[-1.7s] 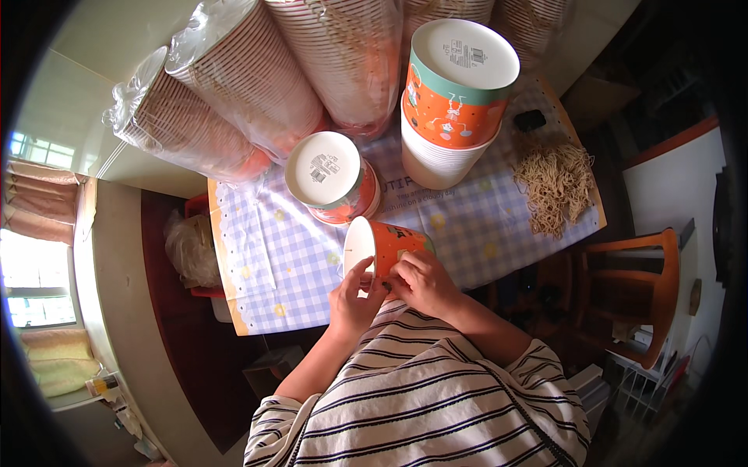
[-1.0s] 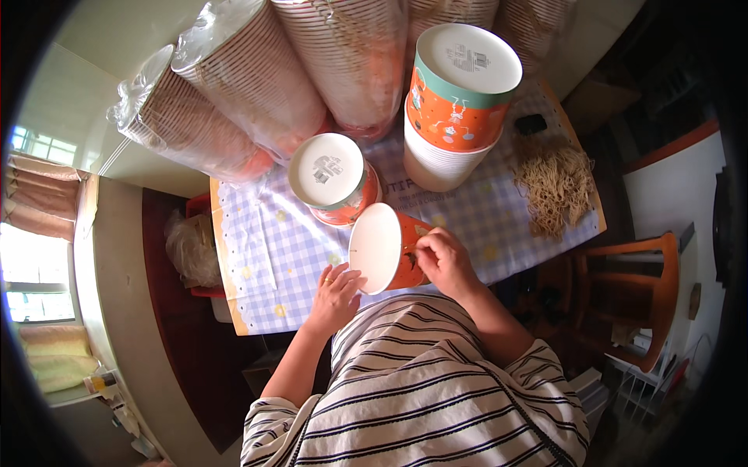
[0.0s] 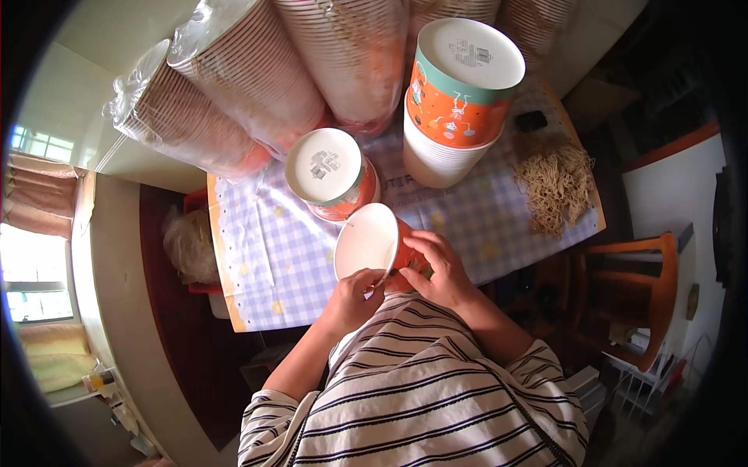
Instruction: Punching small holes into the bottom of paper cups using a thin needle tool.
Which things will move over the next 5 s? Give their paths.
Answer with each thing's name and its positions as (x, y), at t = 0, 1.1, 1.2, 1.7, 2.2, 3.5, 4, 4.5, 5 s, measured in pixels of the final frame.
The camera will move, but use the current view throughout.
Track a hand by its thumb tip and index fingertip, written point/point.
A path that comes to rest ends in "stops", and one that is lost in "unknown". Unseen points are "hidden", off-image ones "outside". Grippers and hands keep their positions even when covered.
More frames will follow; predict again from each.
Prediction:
orange paper cup with teal band: (380, 248) (379, 248) (379, 247) (383, 247) (384, 247) (384, 250) (409, 254) (415, 227) (326, 142)
left hand: (382, 288)/(388, 272) (377, 282)/(378, 276) (377, 281)/(377, 275) (379, 283)/(378, 279) (381, 282)/(375, 276) (377, 297)/(382, 286) (377, 306)/(389, 299) (333, 274)/(322, 254) (342, 256)/(337, 243)
right hand: (404, 272)/(408, 242) (392, 282)/(395, 276) (392, 282)/(395, 276) (393, 285)/(396, 280) (392, 286)/(399, 282) (421, 262)/(426, 250) (451, 237)/(443, 230) (475, 248)/(481, 234) (382, 135)/(379, 136)

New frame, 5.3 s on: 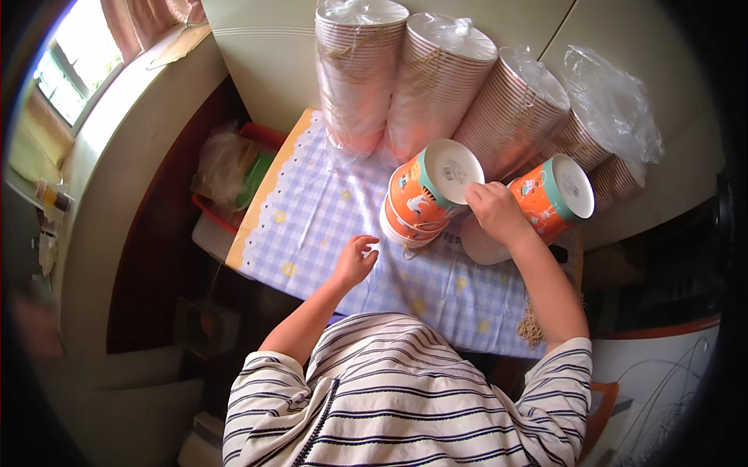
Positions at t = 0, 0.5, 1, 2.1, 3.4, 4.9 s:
orange paper cup with teal band: (431, 187) (424, 196) (423, 199) (422, 200) (429, 197) (429, 197)
orange paper cup with teal band: (552, 196) (552, 196) (552, 196) (552, 196) (553, 196) (448, 304)
left hand: (375, 251)/(376, 240) (388, 248)/(385, 230) (392, 250)/(389, 229) (391, 256)/(389, 236) (417, 294)/(423, 285) (424, 281)/(433, 265)
right hand: (475, 202)/(474, 201) (463, 210)/(463, 210) (460, 212)/(461, 211) (452, 219)/(452, 215) (560, 219)/(574, 210) (478, 313)/(477, 303)

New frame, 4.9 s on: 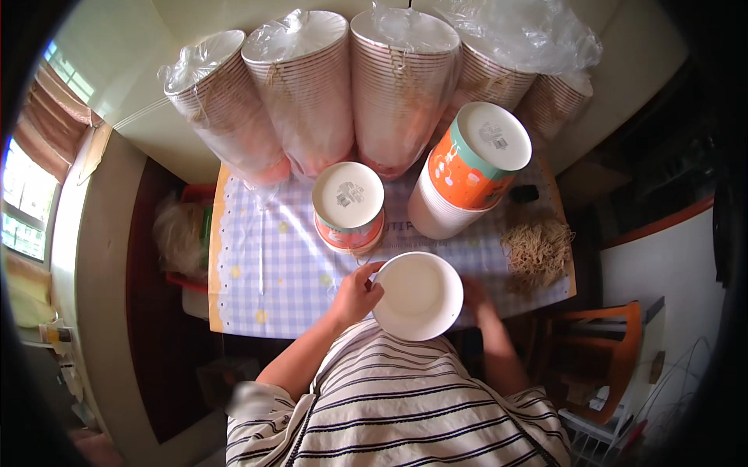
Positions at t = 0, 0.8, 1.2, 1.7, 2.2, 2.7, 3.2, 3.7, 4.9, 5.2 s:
piece of tan twine: hidden hidden hidden hidden hidden hidden (601, 203) (538, 227) (602, 221) (455, 280)
left hand: (378, 287)/(383, 267) (382, 272)/(388, 259) (382, 273)/(384, 259) (368, 290)/(365, 277) (367, 289)/(365, 278) (362, 290)/(361, 278) (363, 288)/(363, 276) (368, 286)/(369, 272) (368, 285)/(369, 271) (398, 303)/(401, 295)
right hand: (455, 290)/(452, 278) (465, 270)/(464, 272) (509, 257)/(511, 257) (498, 241)/(497, 239) (500, 239)/(497, 235) (528, 205)/(528, 205) (635, 184)/(631, 179) (557, 209)/(555, 208) (639, 182)/(633, 178) (462, 286)/(456, 278)

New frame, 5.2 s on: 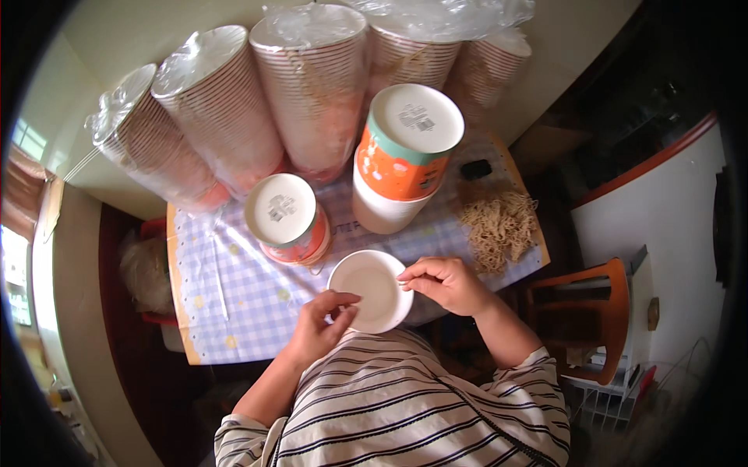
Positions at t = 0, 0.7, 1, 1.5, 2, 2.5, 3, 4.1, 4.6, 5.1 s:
piece of tan twine: (403, 278) (370, 304) (371, 310) (372, 312) (372, 319) (366, 324) (367, 324) hidden (404, 253) (372, 266)
left hand: (352, 310)/(354, 300) (368, 315)/(368, 305) (365, 315)/(364, 310) (369, 317)/(368, 312) (368, 324)/(365, 321) (359, 330)/(360, 326) (359, 332)/(361, 325) (429, 350)/(452, 323) (322, 287)/(321, 273) (334, 289)/(329, 270)
right hand: (412, 283)/(403, 276) (377, 307)/(368, 296) (376, 312)/(373, 303) (378, 313)/(379, 308) (378, 318)/(377, 314) (371, 327)/(371, 322) (375, 327)/(372, 323) (340, 289)/(344, 288) (387, 276)/(389, 273) (368, 280)/(370, 281)

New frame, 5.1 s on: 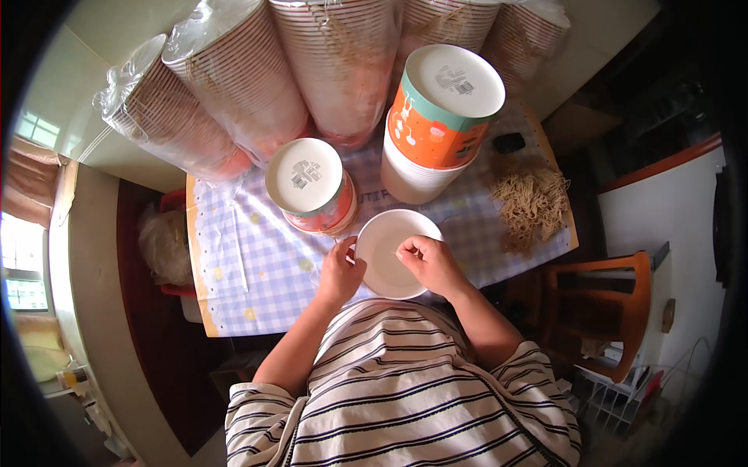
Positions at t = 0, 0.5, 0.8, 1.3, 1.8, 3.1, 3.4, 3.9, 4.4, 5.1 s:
orange paper cup with teal band: (399, 253) (405, 252) (406, 252) (406, 253) (406, 252) (408, 258) (395, 232) stops
piece of tan twine: (402, 237) (372, 247) (368, 243) (366, 241) (364, 241) (365, 294) (381, 281) stops
left hand: (361, 260)/(356, 240) (354, 256)/(354, 247) (354, 246)/(355, 238) (358, 245)/(359, 237) (358, 247)/(363, 234) (348, 287)/(351, 287) (357, 285)/(361, 284) (368, 286)/(371, 285) (376, 292)/(379, 289) (375, 296)/(375, 287)
right hand: (398, 252)/(399, 253) (378, 246)/(380, 246) (377, 241)/(378, 241) (375, 240)/(376, 239) (373, 242)/(373, 240) (379, 311)/(376, 309) (379, 302)/(378, 296) (388, 294)/(390, 292) (378, 291)/(385, 286) (383, 287)/(384, 283)

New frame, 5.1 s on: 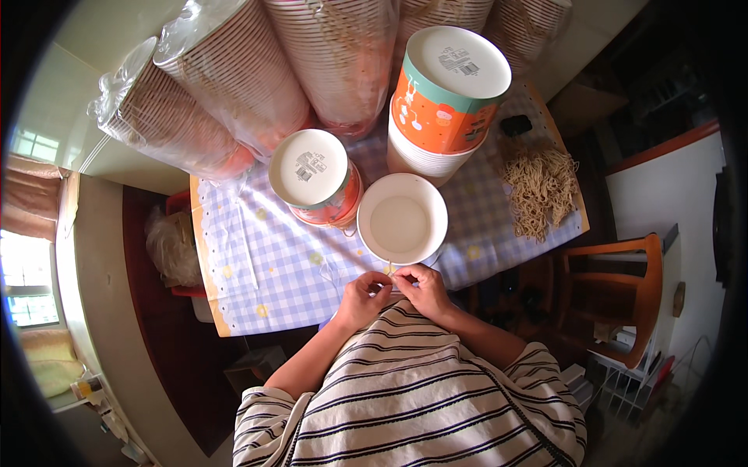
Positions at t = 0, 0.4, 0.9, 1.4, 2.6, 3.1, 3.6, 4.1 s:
left hand: (387, 288)/(387, 278) (385, 283)/(387, 267) (385, 279)/(386, 271) (386, 274)/(384, 272) (380, 269)/(382, 270) (380, 274)/(376, 265) (380, 275)/(377, 270) (382, 277)/(381, 269)

